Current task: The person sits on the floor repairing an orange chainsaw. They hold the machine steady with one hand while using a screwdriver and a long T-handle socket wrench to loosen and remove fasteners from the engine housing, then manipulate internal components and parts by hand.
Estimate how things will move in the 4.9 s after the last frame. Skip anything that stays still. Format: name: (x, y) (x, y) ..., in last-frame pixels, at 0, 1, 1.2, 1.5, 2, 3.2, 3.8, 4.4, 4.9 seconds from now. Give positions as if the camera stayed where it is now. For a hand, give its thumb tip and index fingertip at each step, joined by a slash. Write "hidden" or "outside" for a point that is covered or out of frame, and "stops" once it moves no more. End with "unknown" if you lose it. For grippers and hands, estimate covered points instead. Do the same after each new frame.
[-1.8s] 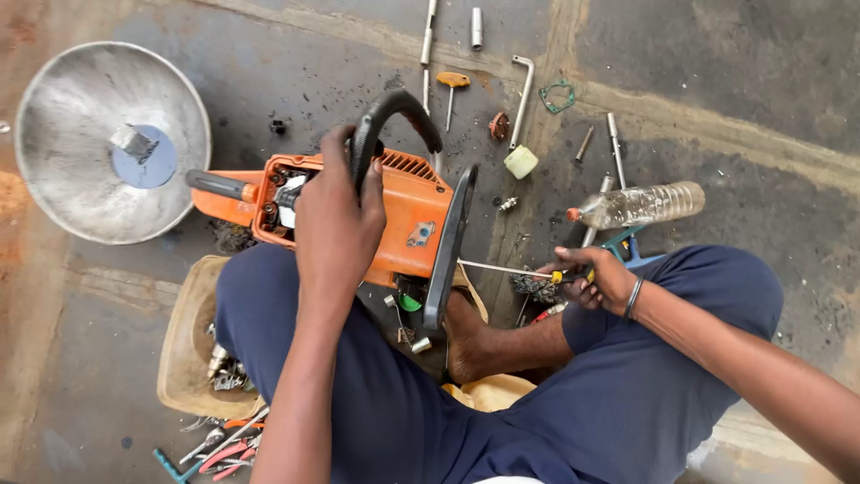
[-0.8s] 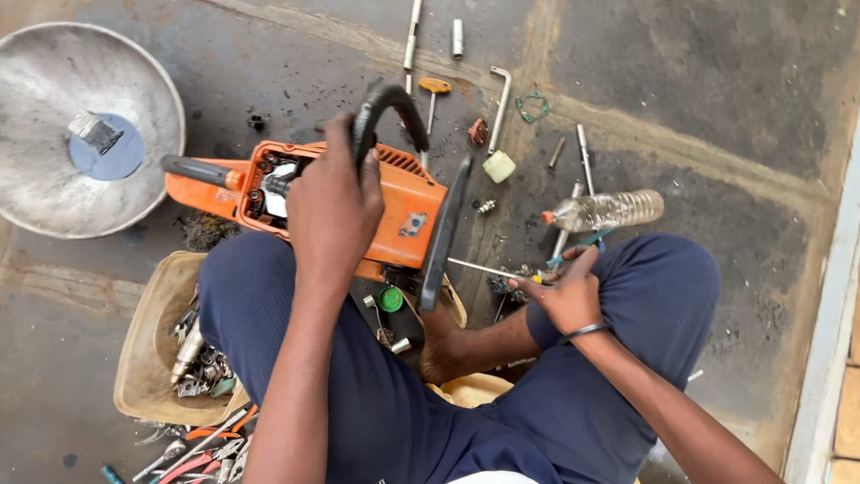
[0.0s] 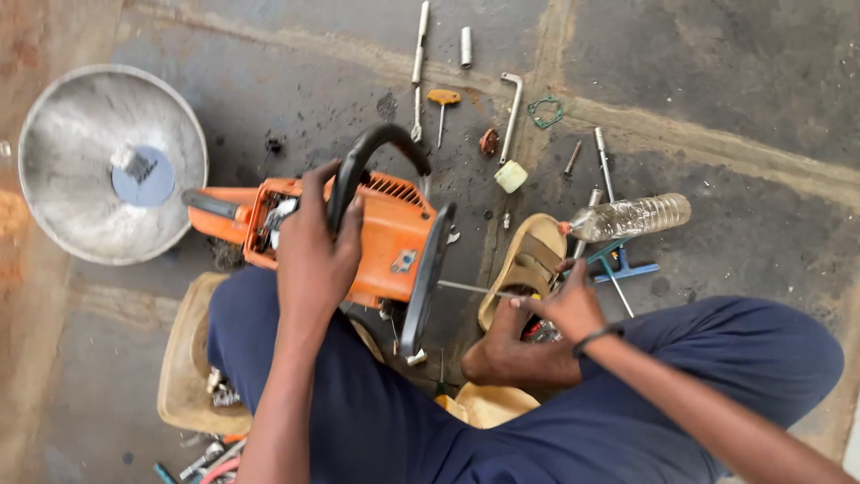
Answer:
orange chainsaw: (356, 238) (386, 226) (389, 227) (388, 222) (387, 224) (382, 229) stops
yellow and black screwdriver: (517, 297) (549, 307) (549, 302) (566, 291) (565, 270) (556, 262) (558, 255) (548, 260) (557, 259)
right hand: (517, 300)/(564, 268) (547, 318)/(526, 311) (549, 311)/(523, 308) (564, 308)/(544, 295) (550, 301)/(545, 275) (544, 287)/(534, 256) (583, 279)/(582, 259) (582, 225)/(546, 240) (579, 222)/(587, 217)

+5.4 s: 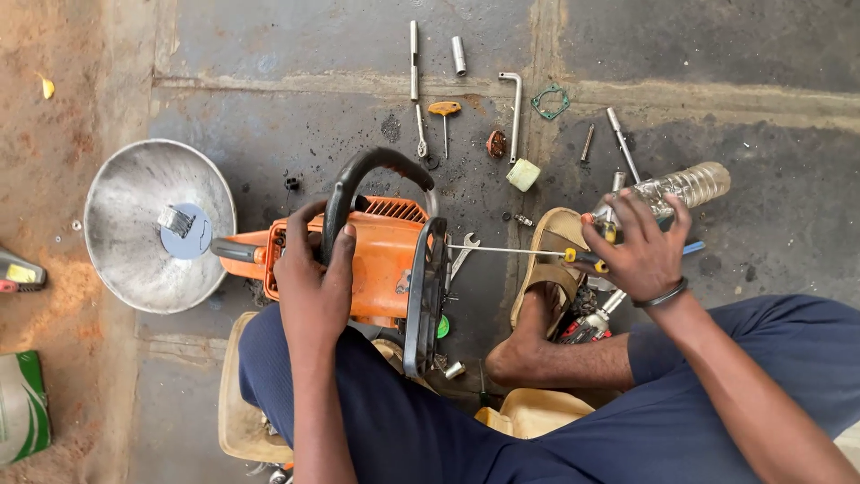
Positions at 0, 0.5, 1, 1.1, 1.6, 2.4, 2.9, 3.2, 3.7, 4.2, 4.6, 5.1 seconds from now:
orange chainsaw: (363, 262) (352, 254) (362, 257) (361, 254) (344, 251) (345, 264) (362, 249) (364, 249) (356, 255) stops
yellow and black screwdriver: (554, 253) (544, 257) (539, 251) (542, 257) (530, 249) (605, 205) (515, 266) (433, 320) stops
teal T-handle socket wrench: (626, 247) (626, 247) (626, 247) (626, 247) (626, 247) (626, 247) (626, 247) (614, 239) (620, 238) (634, 245) (578, 256) (574, 259)
left hand: (350, 229)/(328, 206) (338, 226)/(314, 204) (342, 219)/(313, 203) (342, 216)/(313, 210) (329, 218)/(306, 221) (316, 210)/(288, 204) (336, 224)/(290, 200) (346, 229)/(307, 191) (348, 216)/(300, 188) (344, 217)/(295, 193) (349, 218)/(303, 196) (344, 221)/(300, 198)
right hand: (573, 256)/(585, 220) (564, 236)/(545, 243) (571, 231)/(594, 225) (563, 241)/(596, 240) (531, 255)/(561, 243) (612, 205)/(637, 198) (537, 292)/(528, 247) (618, 237)/(629, 225) (592, 241)/(628, 247) (801, 219)/(764, 185) (696, 221)/(673, 194) (675, 232)/(673, 196)

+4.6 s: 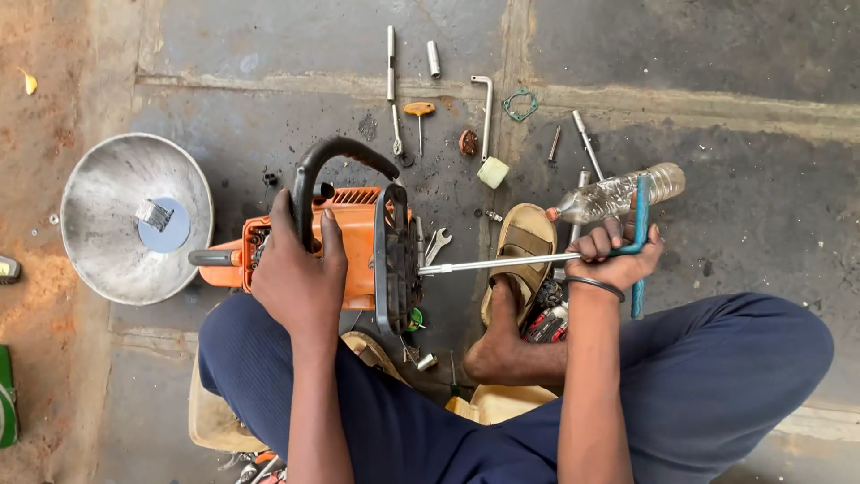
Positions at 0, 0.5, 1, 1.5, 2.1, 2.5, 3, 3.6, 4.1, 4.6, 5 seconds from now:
orange chainsaw: (336, 250) (335, 251) (334, 250) (332, 248) (337, 250) (333, 247) (334, 244) (334, 240) stops
teal T-handle socket wrench: (551, 258) (547, 261) (556, 256) (540, 262) (540, 263) (546, 262) (546, 257) (546, 283) (550, 285) (548, 250) (563, 252)
right hand: (659, 226)/(638, 200) (641, 236)/(638, 202) (652, 245)/(656, 217) (636, 235)/(623, 201) (630, 240)/(617, 209) (620, 224)/(605, 237) (624, 227)/(601, 233) (631, 249)/(593, 276) (641, 251)/(598, 274) (664, 219)/(639, 201) (652, 239)/(617, 232)

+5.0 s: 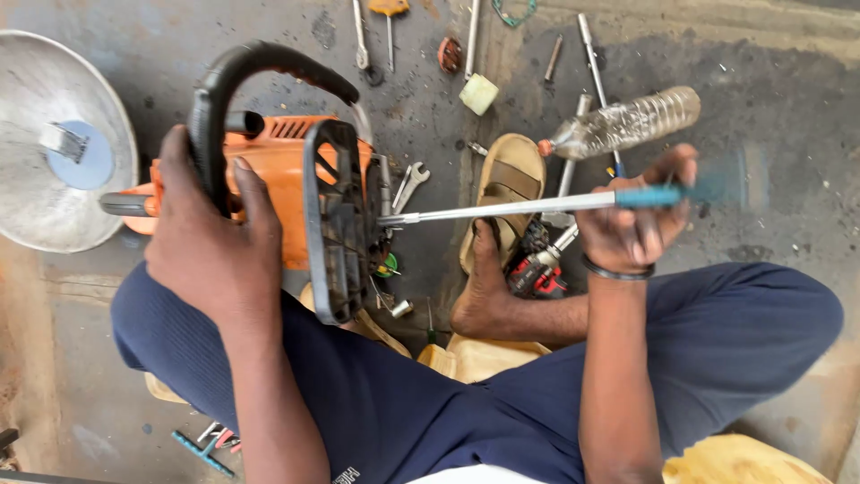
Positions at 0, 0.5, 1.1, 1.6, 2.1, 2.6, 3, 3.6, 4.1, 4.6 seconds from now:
orange chainsaw: (266, 195) (268, 191) (265, 186) (262, 207) (260, 205) (253, 201) (258, 216) (246, 206) (260, 193) (269, 182)
teal T-handle socket wrench: (558, 203) (540, 238) (552, 222) (537, 204) (536, 217) (537, 221) (532, 223) (534, 231) (540, 236) (551, 227)
left hand: (237, 163)/(185, 136) (242, 168)/(190, 135) (215, 160)/(184, 126) (212, 152)/(171, 125) (220, 160)/(173, 135) (217, 156)/(163, 124) (214, 169)/(148, 154) (212, 143)/(156, 130) (257, 181)/(221, 148) (263, 189)/(228, 142)
right hand: (666, 187)/(625, 180) (632, 212)/(586, 222) (639, 201)/(618, 160) (662, 178)/(658, 140) (641, 189)/(643, 159) (591, 199)/(662, 167) (570, 215)/(650, 167) (650, 232)/(606, 201) (608, 240)/(598, 222) (610, 236)/(618, 240)

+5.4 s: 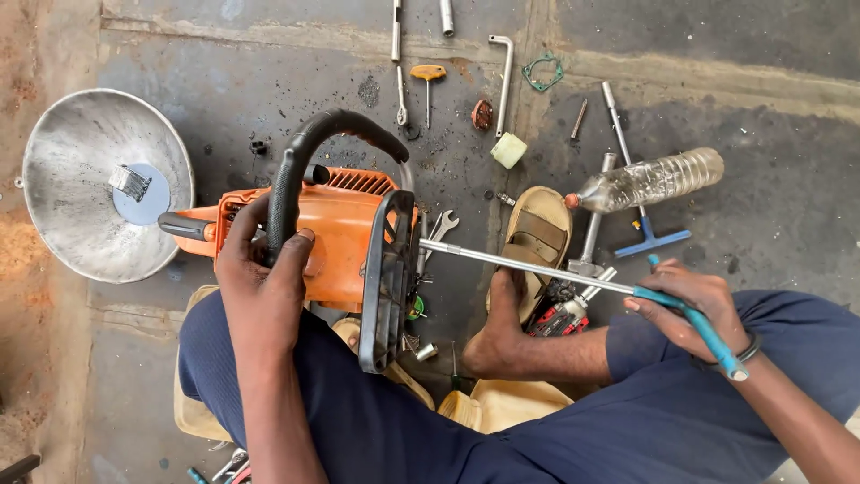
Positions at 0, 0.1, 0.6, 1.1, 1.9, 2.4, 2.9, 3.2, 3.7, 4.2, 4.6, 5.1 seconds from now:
orange chainsaw: (322, 239) (322, 240) (321, 238) (312, 242) (302, 237) (300, 237) (293, 236) (289, 244) (283, 242) (297, 222) (299, 233) (304, 244)
teal T-handle socket wrench: (571, 276) (569, 271) (567, 273) (574, 239) (562, 238) (567, 247) (569, 245) (559, 246) (552, 250) (562, 253) (566, 235) (617, 232)
left hand: (304, 235)/(282, 195) (305, 235)/(283, 197) (304, 235)/(282, 199) (295, 233)/(275, 195) (296, 226)/(274, 185) (294, 227)/(274, 190) (298, 237)/(271, 193) (286, 225)/(258, 195) (293, 233)/(268, 201) (312, 211)/(280, 196) (300, 205)/(276, 190) (305, 201)/(281, 185)
right hand: (628, 305)/(637, 288) (627, 299)/(635, 282) (627, 300)/(634, 285) (679, 213)/(639, 228) (652, 215)/(631, 208) (634, 225)/(712, 198) (629, 238)/(659, 225) (635, 245)/(674, 203) (625, 274)/(670, 229) (635, 259)/(623, 248) (641, 225)/(634, 247) (677, 233)/(678, 232)

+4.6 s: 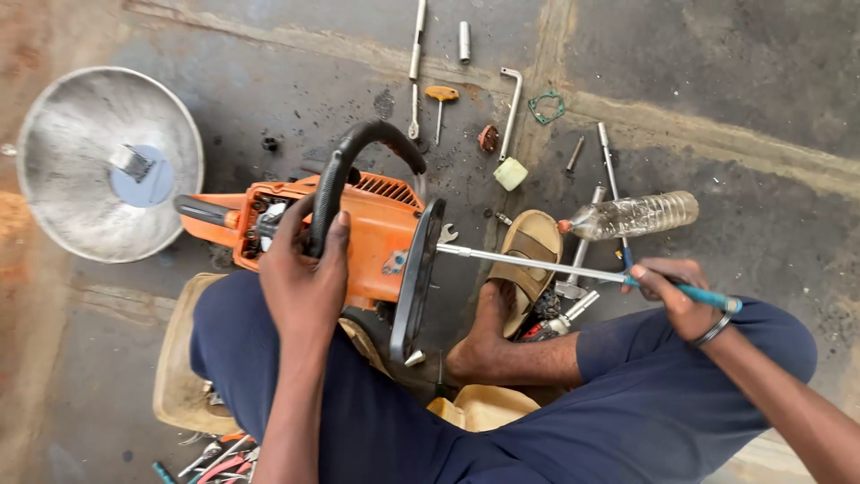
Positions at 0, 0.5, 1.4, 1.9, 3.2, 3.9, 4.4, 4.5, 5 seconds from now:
orange chainsaw: (343, 242) (342, 253) (377, 243) (392, 273) (406, 299) (434, 282) (402, 284) (398, 284) (423, 285)
teal T-handle socket wrench: (571, 270) (614, 270) (637, 250) (619, 243) (633, 262) stops
left hand: (341, 215)/(316, 198) (347, 212)/(321, 193) (329, 308)/(261, 288) (401, 347)/(328, 361) (469, 422)/(450, 392) (430, 296)/(400, 280) (386, 301)/(362, 286) (377, 296)/(355, 278) (430, 350)/(448, 321)
right hand: (639, 268)/(629, 288) (667, 279)/(666, 278) (686, 254)/(719, 253) (640, 246)/(653, 236) (492, 338)/(510, 254) (474, 373)/(484, 353) (470, 365)/(478, 333) (469, 359)/(481, 326) (509, 221)/(508, 216)

